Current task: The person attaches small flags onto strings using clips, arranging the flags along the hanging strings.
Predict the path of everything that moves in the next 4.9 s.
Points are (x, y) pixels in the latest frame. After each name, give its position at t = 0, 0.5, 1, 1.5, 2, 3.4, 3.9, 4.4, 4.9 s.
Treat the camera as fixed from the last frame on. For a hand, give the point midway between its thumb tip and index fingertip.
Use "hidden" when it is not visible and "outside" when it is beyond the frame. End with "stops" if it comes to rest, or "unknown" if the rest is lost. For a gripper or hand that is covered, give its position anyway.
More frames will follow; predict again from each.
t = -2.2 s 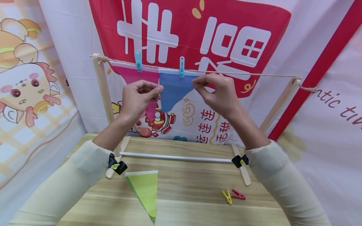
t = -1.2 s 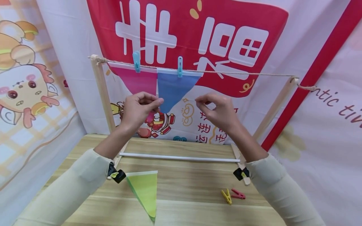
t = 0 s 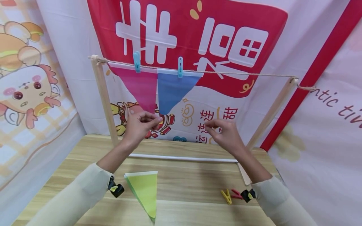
left hand: (158, 119) (158, 125) (156, 131) (154, 137) (152, 142) (145, 157) (140, 161) (138, 166) (137, 171)
right hand: (202, 127) (204, 135) (206, 142) (208, 150) (212, 158) (220, 180) (225, 187) (228, 192) (227, 192)

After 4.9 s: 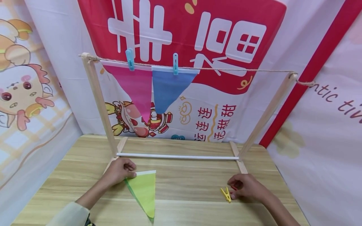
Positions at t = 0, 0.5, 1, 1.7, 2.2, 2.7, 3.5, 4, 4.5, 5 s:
yellow triangular flag: (144, 188) (144, 188) (144, 187) (145, 179) (150, 170) (153, 164) (163, 159) (170, 156) (177, 151) (185, 144)
red clothespin: (235, 188) (234, 185) (234, 181) (232, 178) (232, 177) (232, 174) (231, 164) (229, 156) (227, 149) (224, 139)
left hand: (134, 172) (135, 173) (133, 172) (133, 164) (136, 160) (137, 156) (146, 148) (153, 144) (160, 139) (168, 132)
right hand: (226, 191) (225, 188) (226, 182) (227, 181) (228, 177) (227, 175) (224, 165) (222, 157) (220, 150) (217, 141)

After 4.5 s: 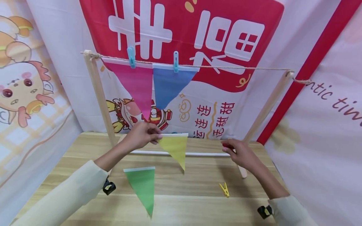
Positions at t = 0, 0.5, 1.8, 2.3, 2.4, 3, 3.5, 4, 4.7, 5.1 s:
yellow triangular flag: (176, 148) (185, 140) (197, 130) (202, 123) (203, 122) (206, 115) (208, 111) (214, 111) (220, 105) (222, 97)
red clothespin: (226, 145) (223, 136) (225, 112) (225, 103) (224, 101) (223, 90) (223, 82) (224, 74) (224, 66) (227, 61)
left hand: (160, 136) (168, 129) (180, 116) (184, 110) (184, 110) (186, 102) (187, 99) (193, 94) (200, 87) (201, 80)
right hand: (219, 147) (216, 138) (218, 114) (217, 104) (217, 102) (216, 91) (216, 84) (218, 70) (219, 57) (223, 50)

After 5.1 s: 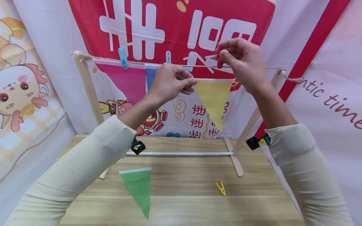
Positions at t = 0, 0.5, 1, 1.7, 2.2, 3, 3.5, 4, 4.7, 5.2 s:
yellow triangular flag: (215, 97) (215, 92) (217, 88) stops
left hand: (194, 80) (193, 76) (193, 72) (195, 70) (195, 68) (192, 67) (189, 70) (187, 74) (185, 78) (184, 80)
right hand: (215, 49) (215, 46) (214, 48) (211, 53) (210, 55) (210, 57) (209, 56) (213, 54) (225, 49) (223, 56)

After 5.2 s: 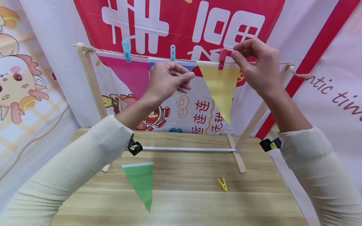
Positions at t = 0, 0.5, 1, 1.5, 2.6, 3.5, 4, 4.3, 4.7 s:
left hand: (189, 75) (187, 78) (185, 82) (182, 88) (172, 108) (171, 114) (170, 124) (167, 126) (165, 128)
right hand: (230, 50) (225, 59) (221, 69) (219, 80) (215, 99) (216, 109) (216, 116) (215, 119) (215, 124)

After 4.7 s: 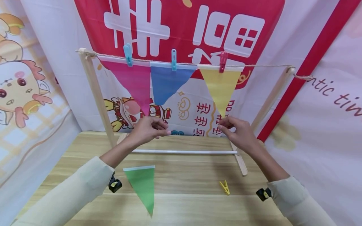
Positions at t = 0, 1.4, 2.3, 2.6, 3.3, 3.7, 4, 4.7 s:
left hand: (166, 130) (166, 136) (159, 144) (158, 146) (155, 150) (154, 154) (152, 157) (142, 163)
right hand: (216, 126) (216, 139) (217, 151) (217, 156) (219, 162) (220, 166) (219, 169) (219, 177)

